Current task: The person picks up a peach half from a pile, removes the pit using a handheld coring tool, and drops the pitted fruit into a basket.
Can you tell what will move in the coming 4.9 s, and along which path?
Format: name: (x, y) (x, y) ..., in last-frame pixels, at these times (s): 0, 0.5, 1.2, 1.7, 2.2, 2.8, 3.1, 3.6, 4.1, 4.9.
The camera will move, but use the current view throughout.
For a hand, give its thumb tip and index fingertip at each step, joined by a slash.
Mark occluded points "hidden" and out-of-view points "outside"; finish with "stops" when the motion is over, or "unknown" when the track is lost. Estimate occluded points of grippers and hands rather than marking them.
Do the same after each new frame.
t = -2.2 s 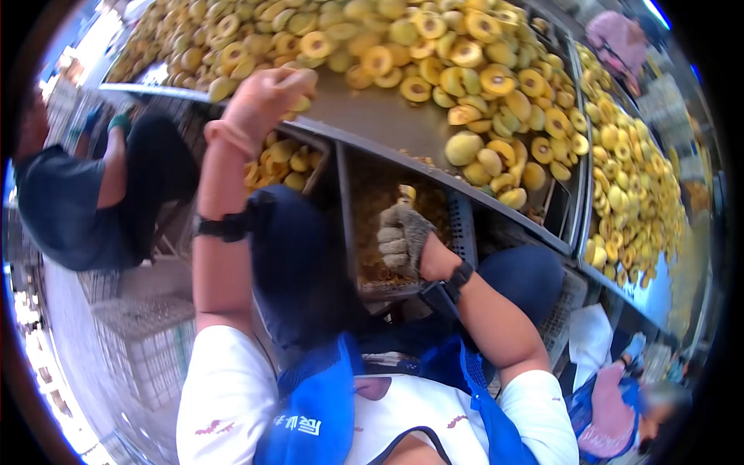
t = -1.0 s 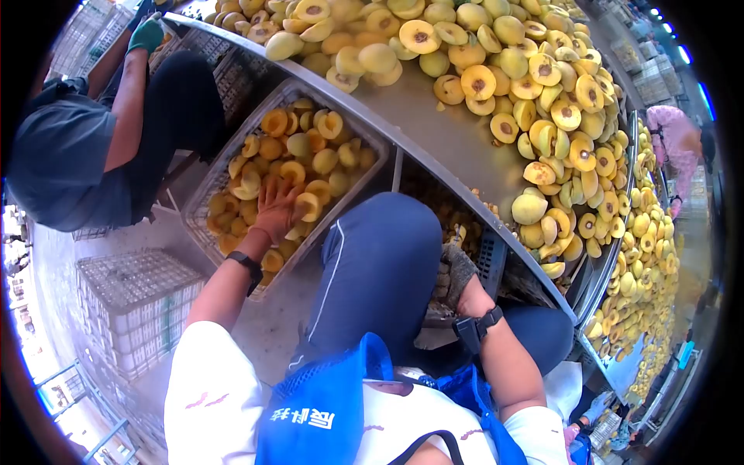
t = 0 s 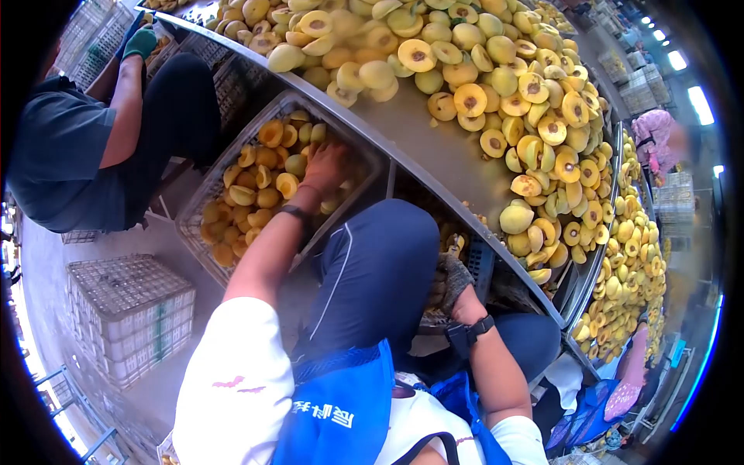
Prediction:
metal loop coring tool with wooden handle: (455, 244) (457, 248) (450, 242) (449, 243) (459, 232) (490, 260) (528, 265) (525, 250) (486, 229) (487, 242)
yellow-green peach half: hidden hidden hidden hidden hidden (404, 108) (563, 269) (533, 249) (526, 238) (502, 246)
left hand: (349, 162)/(347, 150) (287, 244)/(288, 227) (260, 170)/(253, 156) (226, 230)/(219, 217) (238, 173)/(246, 170) (406, 116)/(415, 96) (590, 258)/(572, 247) (551, 240)/(545, 228) (551, 209)/(533, 226) (532, 209)/(516, 235)
right hand: (438, 253)/(441, 265) (439, 256)/(441, 268) (435, 250)/(422, 255) (434, 248)/(425, 259) (445, 244)/(447, 251) (480, 260)/(481, 271) (521, 279)/(521, 262) (526, 261)/(511, 251) (465, 254)/(472, 228) (489, 247)/(467, 249)

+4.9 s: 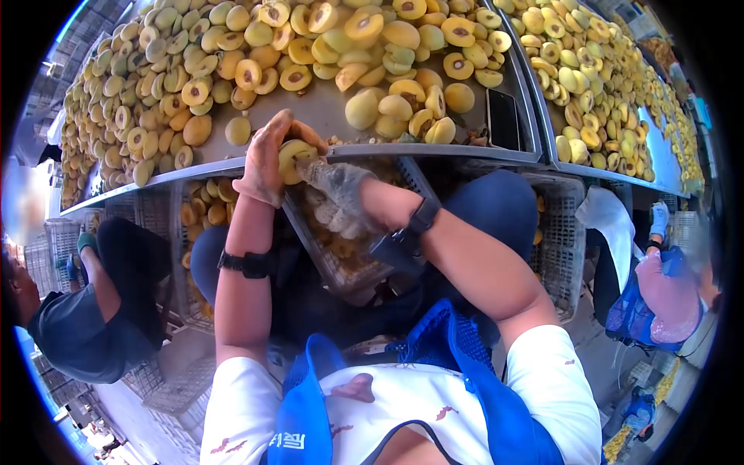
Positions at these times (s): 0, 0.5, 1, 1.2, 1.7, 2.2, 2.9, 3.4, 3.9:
metal loop coring tool with wooden handle: (302, 165) (301, 171) (284, 185) (289, 184) (285, 180) (296, 183) (292, 176) (298, 178) (314, 169)
yellow-green peach half: (295, 160) (292, 164) (272, 174) (277, 183) (272, 179) (287, 174) (280, 159) (127, 208) hidden
left hand: (278, 110)/(311, 136) (269, 126)/(288, 138) (247, 145)/(278, 156) (247, 142)/(288, 162) (234, 140)/(270, 154) (261, 131)/(288, 146) (253, 130)/(267, 138) (107, 189)/(100, 192) (154, 141)/(189, 120)
right hand: (302, 168)/(294, 185) (297, 188)/(301, 184) (287, 212)/(276, 193) (293, 190)/(283, 203) (289, 192)/(282, 205) (293, 189)/(294, 190) (288, 193)/(292, 180) (285, 191)/(288, 176) (303, 194)/(302, 185)

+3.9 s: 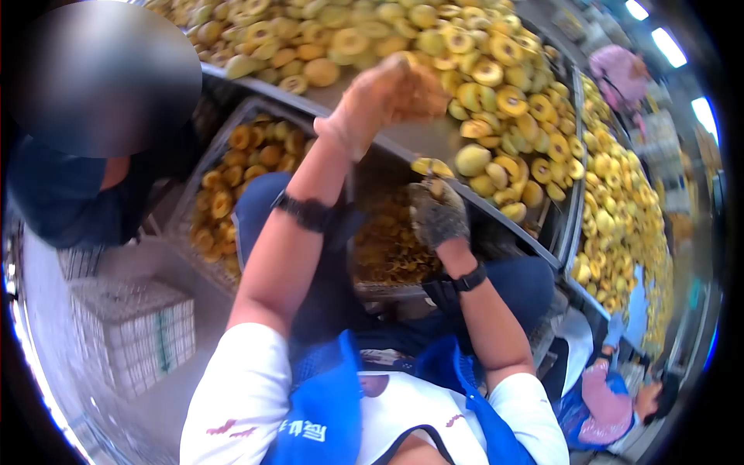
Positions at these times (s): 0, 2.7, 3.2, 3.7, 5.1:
metal loop coring tool with wooden handle: (434, 183) (431, 163) (431, 212) (465, 154) (471, 157)
yellow peach half: hidden (455, 151) (305, 109) hidden hidden
large yellow-green peach half: (472, 160) (472, 160) (472, 160) (472, 160) (421, 133)
left hand: (392, 62)/(428, 78) (455, 121)/(463, 138) (344, 47)/(330, 53) (437, 114)/(451, 131) (425, 104)/(441, 112)
right hand: (412, 195)/(412, 187) (429, 186)/(413, 182) (431, 219)/(429, 211) (459, 168)/(469, 140) (456, 158)/(461, 156)

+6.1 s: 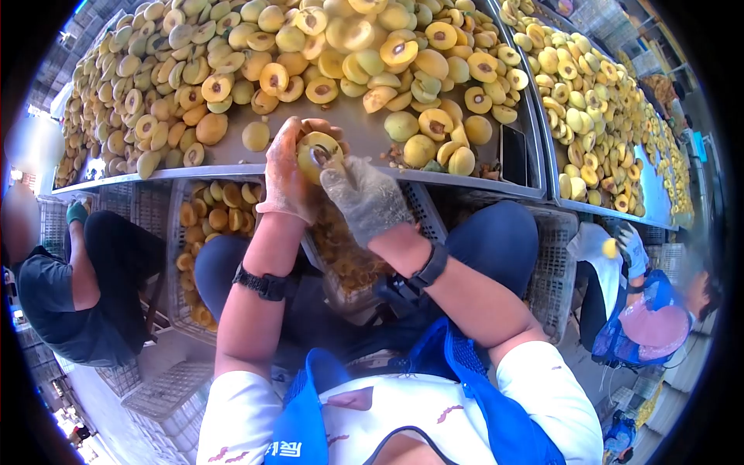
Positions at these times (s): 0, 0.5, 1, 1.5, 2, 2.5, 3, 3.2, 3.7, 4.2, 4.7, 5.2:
metal loop coring tool with wooden handle: (324, 162) (322, 173) (332, 164) (324, 179) (323, 179) (330, 202) (335, 192) (337, 189) (332, 152) (323, 161) (317, 179) (324, 239)
large yellow-green peach half: (317, 156) (313, 167) (317, 148) (312, 169) (310, 155) (134, 190) hidden hidden hidden hidden hidden hidden
small yellow peach half: (256, 136) (256, 136) (256, 136) (256, 136) (256, 136) (256, 136) (252, 128) (253, 126) (311, 134) (310, 149) (314, 164) (264, 159)
left hand: (304, 122)/(325, 126) (290, 120)/(322, 141) (310, 122)/(326, 125) (314, 126)/(336, 153) (281, 114)/(321, 131) (138, 146)/(139, 138) (268, 128)/(259, 114) (273, 132)/(264, 121) (298, 115)/(315, 96) (285, 116)/(316, 119) (294, 119)/(335, 145) (225, 128)/(280, 132)
right hand: (329, 170)/(334, 168) (319, 183)/(333, 171) (343, 188)/(327, 175) (323, 192)/(317, 191) (337, 174)/(329, 210) (326, 199)/(332, 228) (334, 192)/(333, 203) (333, 196)/(339, 205) (324, 166)/(327, 163) (317, 172)/(325, 168) (324, 187)/(307, 207) (325, 260)/(336, 247)

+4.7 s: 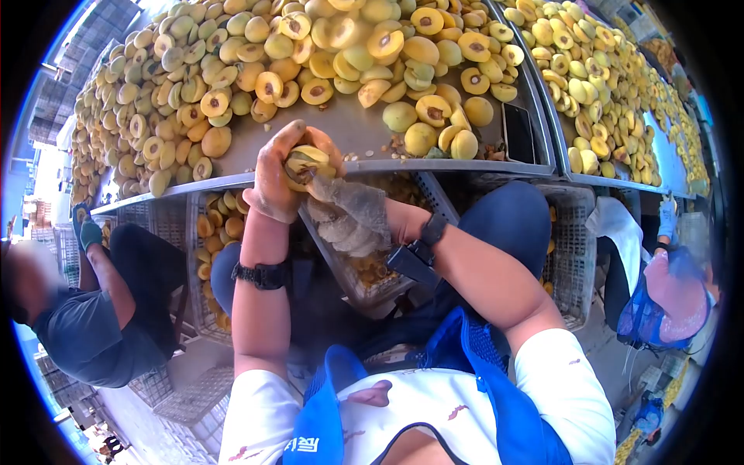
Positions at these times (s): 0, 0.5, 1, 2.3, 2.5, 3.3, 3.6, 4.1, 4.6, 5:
metal loop coring tool with wooden handle: (314, 179) (331, 236) (347, 219) (359, 120) (352, 130) (335, 148) (337, 145) (331, 155) (323, 158) (307, 195)
small yellow peach half: (306, 166) (253, 169) hidden hidden hidden hidden hidden hidden hidden hidden
golden peach half: (269, 87) (269, 87) (269, 87) (329, 131) (306, 152) (308, 137) (305, 137) (318, 142) (319, 145) (267, 140)
left hand: (281, 125)/(326, 145) (213, 145)/(271, 139) (218, 103)/(232, 103) (327, 119)/(331, 108) (280, 125)/(303, 116) (264, 120)/(307, 106) (296, 114)/(309, 106) (292, 120)/(320, 115) (298, 109)/(339, 128) (242, 100)/(281, 118)
right hand: (321, 187)/(308, 208) (333, 257)/(345, 243) (350, 232)/(359, 223) (346, 135)/(345, 133) (338, 145)/(339, 134) (321, 158)/(335, 148) (323, 158)/(337, 146) (311, 181)/(316, 169) (330, 171)/(318, 183) (319, 198)/(331, 230)

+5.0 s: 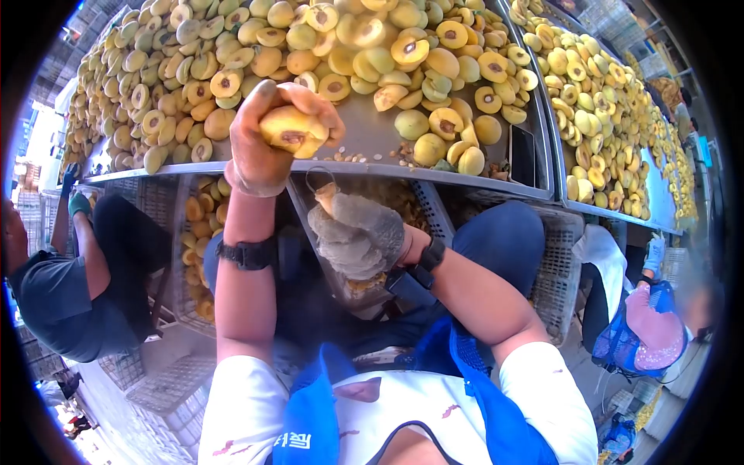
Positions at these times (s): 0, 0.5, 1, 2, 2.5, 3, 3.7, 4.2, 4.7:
metal loop coring tool with wooden handle: (324, 193) (327, 173) (364, 158) (353, 156) (340, 170) (344, 173) (331, 168) (342, 171) (340, 172)
golden peach half: (293, 130) (183, 147) hidden hidden hidden hidden hidden hidden hidden
orange-yellow peach half: (281, 102) (281, 102) (280, 83) (352, 137) (336, 153) (337, 154) (319, 142) (341, 139) (274, 133)
left hand: (273, 83)/(312, 109) (247, 109)/(250, 100) (293, 93)/(284, 78) (338, 102)/(361, 102) (333, 124)/(355, 133) (320, 106)/(346, 130) (290, 98)/(319, 116) (325, 99)/(344, 115) (281, 109)/(288, 117)
right hand: (338, 198)/(345, 232) (336, 182)/(333, 202) (358, 161)/(358, 184) (340, 174)/(345, 165) (341, 186)/(333, 197) (349, 196)/(338, 193) (325, 202)/(321, 196) (352, 188)/(354, 203) (350, 189)/(342, 200)

